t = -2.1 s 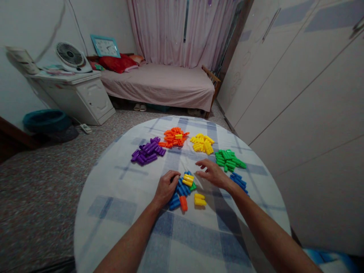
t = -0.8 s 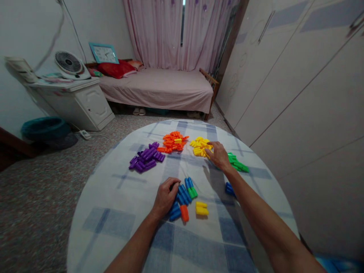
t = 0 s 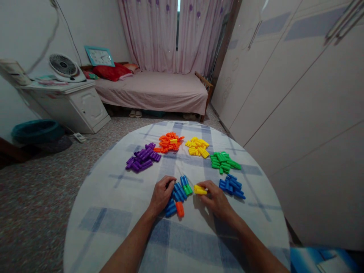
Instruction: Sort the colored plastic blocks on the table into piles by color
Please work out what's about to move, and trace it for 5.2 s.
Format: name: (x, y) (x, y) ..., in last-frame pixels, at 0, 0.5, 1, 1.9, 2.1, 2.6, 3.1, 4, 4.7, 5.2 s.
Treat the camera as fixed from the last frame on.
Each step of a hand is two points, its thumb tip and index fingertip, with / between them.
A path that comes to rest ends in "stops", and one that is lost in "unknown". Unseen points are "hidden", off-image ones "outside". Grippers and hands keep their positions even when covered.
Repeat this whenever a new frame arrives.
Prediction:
yellow plastic block: (200, 190) (201, 138) (205, 143) hidden hidden hidden hidden hidden hidden hidden
green plastic block: (188, 190) (188, 190) (188, 190) (186, 186) (186, 186) (231, 163) (232, 163) hidden hidden hidden
blue plastic block: hidden hidden hidden hidden hidden (185, 189) (185, 189) (188, 187) (235, 180) (243, 182)
left hand: (175, 181)/(178, 181) (174, 181)/(178, 181) (174, 181)/(178, 181) (179, 188)/(183, 182) (179, 188)/(182, 182) (178, 186)/(181, 183) (171, 178)/(176, 177) (168, 175)/(173, 174) stops
right hand: (202, 194)/(197, 188) (201, 139)/(201, 136) (204, 143)/(204, 140) (187, 190)/(184, 182) (185, 191)/(184, 183) (228, 165)/(229, 161) (230, 162)/(232, 159) (183, 188)/(182, 182) (227, 179)/(225, 172) (240, 177)/(239, 173)

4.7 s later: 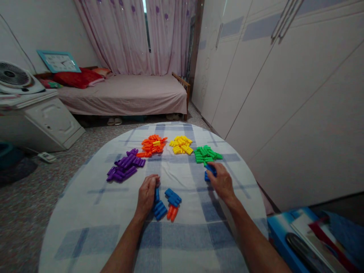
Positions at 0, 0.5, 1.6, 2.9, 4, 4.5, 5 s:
blue plastic block: (211, 169) (222, 169) hidden hidden hidden hidden hidden
blue plastic block: (173, 197) (173, 197) (229, 168) (225, 173) (225, 173) hidden hidden
blue plastic block: (157, 195) (157, 195) (157, 195) (177, 179) hidden hidden hidden
orange plastic block: (172, 213) (172, 213) (172, 213) (172, 213) (173, 211) (181, 161) (160, 142)
right hand: (209, 171)/(207, 164) (221, 166)/(221, 163) (227, 169)/(230, 166) (180, 180)/(175, 174) (174, 219)/(169, 206) (179, 167)/(179, 158) (157, 144)/(159, 138)

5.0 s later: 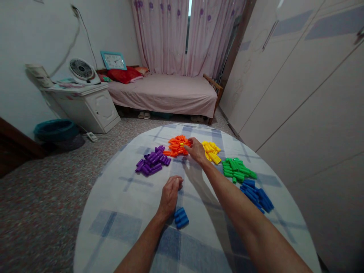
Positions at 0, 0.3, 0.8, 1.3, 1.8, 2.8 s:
orange plastic block: (188, 144) (188, 149) (188, 156) stops
small yellow plastic block: (185, 145) (185, 145) (185, 145) (217, 148) (219, 153) hidden
wide blue plastic block: (181, 218) (181, 218) (181, 218) (181, 218) (181, 218) (239, 195)
right hand: (185, 146)/(188, 140) (185, 141)/(184, 137) (188, 146)/(185, 142) (221, 149)/(218, 146) (221, 154)/(219, 151) (236, 199)/(237, 187)

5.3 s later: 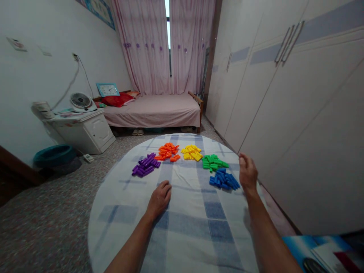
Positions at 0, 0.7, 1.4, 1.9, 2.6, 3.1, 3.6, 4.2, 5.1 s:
pile of blue blocks: (225, 180) (217, 180) (181, 182) (184, 183) stops
pile of purple blocks: (146, 165) (146, 165) (146, 165) (148, 164) (161, 169) (175, 168) (171, 174) (175, 170) (179, 169)
left hand: (170, 191)/(172, 188) (169, 191)/(172, 188) (169, 191)/(172, 188) (143, 166)/(141, 162) (163, 169)/(161, 161) (179, 165)/(180, 160) (159, 154)/(156, 151) (180, 166)/(182, 161) (173, 172)/(172, 166)
right hand: (240, 171)/(241, 167) (224, 171)/(221, 169) (185, 175)/(185, 168) (192, 173)/(190, 170) (198, 171)/(196, 170) (196, 171)/(195, 170) (195, 172)/(193, 171) stops

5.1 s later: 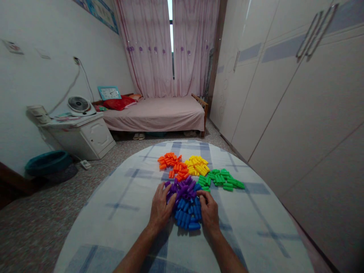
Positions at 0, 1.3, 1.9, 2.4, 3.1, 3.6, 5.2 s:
pile of blue blocks: (188, 212) (182, 217) stops
pile of purple blocks: (181, 190) (171, 197) stops
pile of green blocks: (221, 180) (221, 180) (216, 179) (211, 178) (202, 187) (187, 191) (187, 191)
left hand: (174, 194)/(173, 185) (177, 247)/(179, 251) (148, 190)/(153, 190) (150, 190)/(155, 190) (152, 191)/(157, 190) (153, 190)/(157, 191) (155, 191)/(159, 191)
right hand: (201, 196)/(197, 193) (209, 235)/(206, 238) (222, 179)/(228, 170) (213, 178)/(215, 170) (186, 192)/(184, 183) (223, 181)/(226, 175) unknown

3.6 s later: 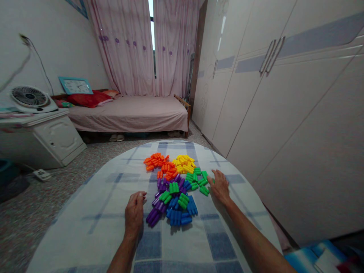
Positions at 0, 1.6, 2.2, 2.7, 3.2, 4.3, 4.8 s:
pile of yellow blocks: (184, 163) hidden (187, 177) (185, 185) (194, 202) stops
pile of orange blocks: (161, 165) (161, 165) (161, 165) (161, 165) (159, 168) (159, 183) (164, 183)

